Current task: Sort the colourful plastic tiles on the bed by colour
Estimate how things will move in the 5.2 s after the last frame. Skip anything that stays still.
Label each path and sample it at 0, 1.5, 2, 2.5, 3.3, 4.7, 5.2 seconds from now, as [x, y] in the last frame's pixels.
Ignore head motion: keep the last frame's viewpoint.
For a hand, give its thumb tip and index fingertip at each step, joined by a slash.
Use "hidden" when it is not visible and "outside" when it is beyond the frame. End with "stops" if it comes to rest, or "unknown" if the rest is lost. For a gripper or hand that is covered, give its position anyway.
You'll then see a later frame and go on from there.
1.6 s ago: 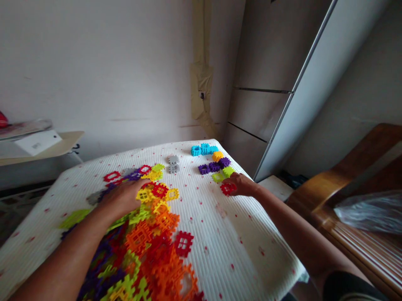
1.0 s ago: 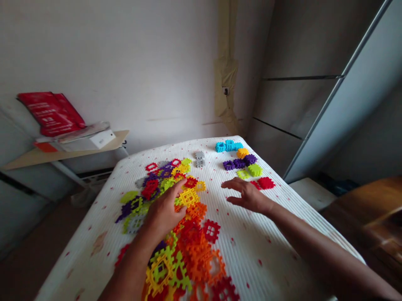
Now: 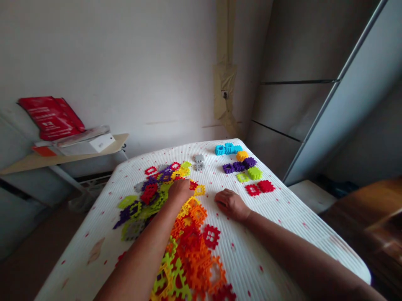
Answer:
red window tile: [193, 186] [229, 193] [253, 188] stops
yellow window tile: [182, 209] [182, 209] [182, 209] [182, 209] [175, 207] [230, 154] [229, 158]
left hand: [195, 184]/[193, 180] [179, 215]/[177, 207] [164, 217]/[164, 214] [175, 221]/[176, 203] [172, 209]/[172, 200] unknown
right hand: [218, 203]/[216, 205] [233, 201]/[223, 189] [257, 193]/[247, 187] [254, 194]/[245, 187] [207, 209]/[197, 198] [233, 160]/[228, 153] [235, 162]/[229, 158]

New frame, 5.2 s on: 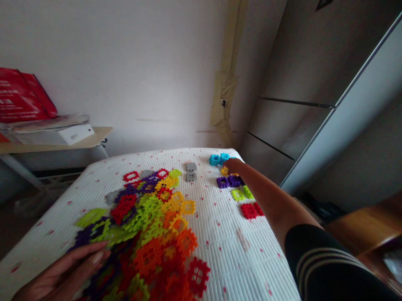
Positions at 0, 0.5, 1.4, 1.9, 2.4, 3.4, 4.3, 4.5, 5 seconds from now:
yellow square frame tile: [177, 200] [177, 200] [174, 199] [173, 203] [183, 217] [224, 170] stops
right hand: [231, 175]/[224, 169] [227, 172]/[222, 167] [205, 201]/[203, 206] [202, 196]/[200, 197] [186, 232]/[184, 214] [229, 172]/[222, 167] [225, 171]/[216, 166] [210, 190]/[203, 185] [204, 201]/[203, 205]

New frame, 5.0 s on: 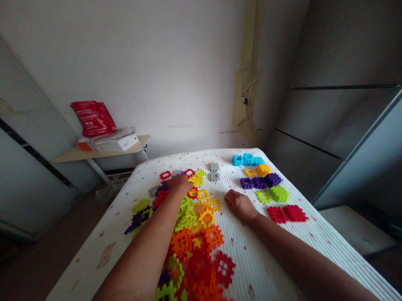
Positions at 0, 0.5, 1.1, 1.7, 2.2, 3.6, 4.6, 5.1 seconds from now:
yellow window tile: [195, 181] [194, 184] [194, 208] [202, 214] [246, 169] [252, 172] stops
yellow window tile: [203, 196] [203, 196] [203, 196] [203, 196] [203, 196] [204, 196] [209, 193] [215, 195]
left hand: [193, 184]/[187, 182] [188, 182]/[188, 183] [184, 208]/[188, 212] [190, 212]/[194, 217] [187, 211]/[191, 210] [201, 200]/[201, 196] [205, 193]/[203, 195] [213, 199]/[209, 201]
right hand: [228, 200]/[227, 204] [228, 199]/[227, 202] [229, 199]/[226, 202] [204, 226]/[196, 203] [249, 175]/[242, 162] [238, 205]/[234, 202] [223, 202]/[221, 189] [216, 205]/[211, 189]

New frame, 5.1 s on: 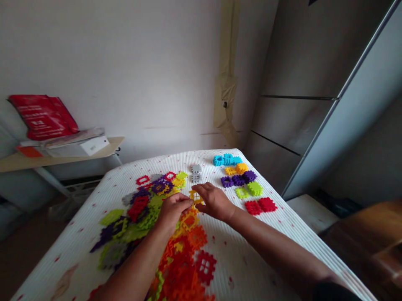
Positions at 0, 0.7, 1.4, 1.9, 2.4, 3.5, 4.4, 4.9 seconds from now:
yellow window tile: [196, 196] [229, 169] [230, 170] [231, 171] [231, 171] hidden hidden hidden
yellow square frame tile: [197, 206] [197, 206] [197, 206] [197, 207] [190, 211] [230, 167] [229, 170] [231, 170]
left hand: [194, 200]/[190, 203] [174, 225]/[177, 222] [176, 215]/[182, 212] [192, 208]/[194, 204] [184, 208]/[188, 208] [159, 211]/[161, 209] [148, 210]/[153, 207] [178, 186]/[174, 183]
right hand: [197, 206]/[192, 191] [233, 174]/[228, 166] [223, 178]/[219, 171] [220, 203]/[218, 207] [220, 203]/[217, 203] [233, 172]/[227, 161] [234, 173]/[225, 164] [211, 198]/[210, 200]

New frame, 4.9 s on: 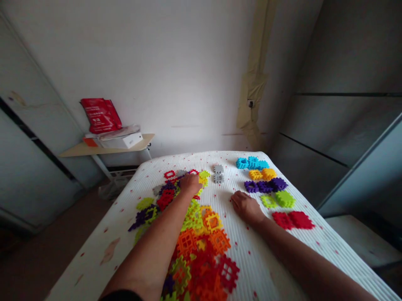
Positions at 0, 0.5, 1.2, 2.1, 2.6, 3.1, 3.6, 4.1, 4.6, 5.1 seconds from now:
solid yellow tile: [202, 181] [203, 182] [204, 186] [225, 200] [269, 170] stops
pile of mixed colourful tiles: [185, 237] [185, 237] [185, 237] [185, 237] [185, 237] [185, 237] [185, 237] [162, 278] [168, 265] [160, 275]
left hand: [201, 184]/[198, 181] [203, 186]/[198, 182] [201, 189]/[200, 193] [211, 212]/[208, 213] [173, 224]/[172, 223] [172, 224]/[172, 225] [128, 235]/[132, 232] [132, 246]/[140, 234] [133, 249]/[143, 233] [132, 250]/[142, 235]
right hand: [233, 201]/[232, 203] [233, 201]/[232, 203] [235, 202]/[231, 200] [230, 206]/[220, 189] [274, 173]/[266, 164] [271, 170]/[267, 167] [251, 196]/[245, 189] [175, 221]/[166, 212] [187, 207]/[183, 198] [208, 222]/[201, 210]

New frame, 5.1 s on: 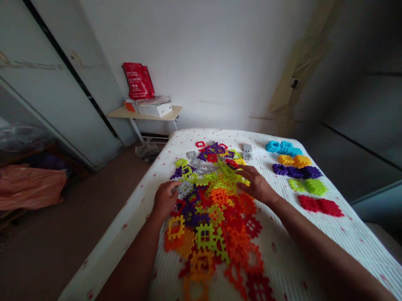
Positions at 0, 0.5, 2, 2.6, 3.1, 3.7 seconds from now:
pile of mixed colourful tiles: [212, 205] [209, 211] [215, 188] [216, 192] [213, 193] [211, 201]
left hand: [175, 191]/[181, 184] [177, 192]/[182, 185] [194, 273]/[197, 228] [203, 236]/[202, 211] [167, 186]/[166, 179] [179, 185]/[181, 181]
right hand: [237, 186]/[232, 176] [214, 202]/[207, 186] [213, 233]/[210, 205] [263, 175]/[261, 170] [254, 182]/[248, 180] [246, 186]/[239, 182]

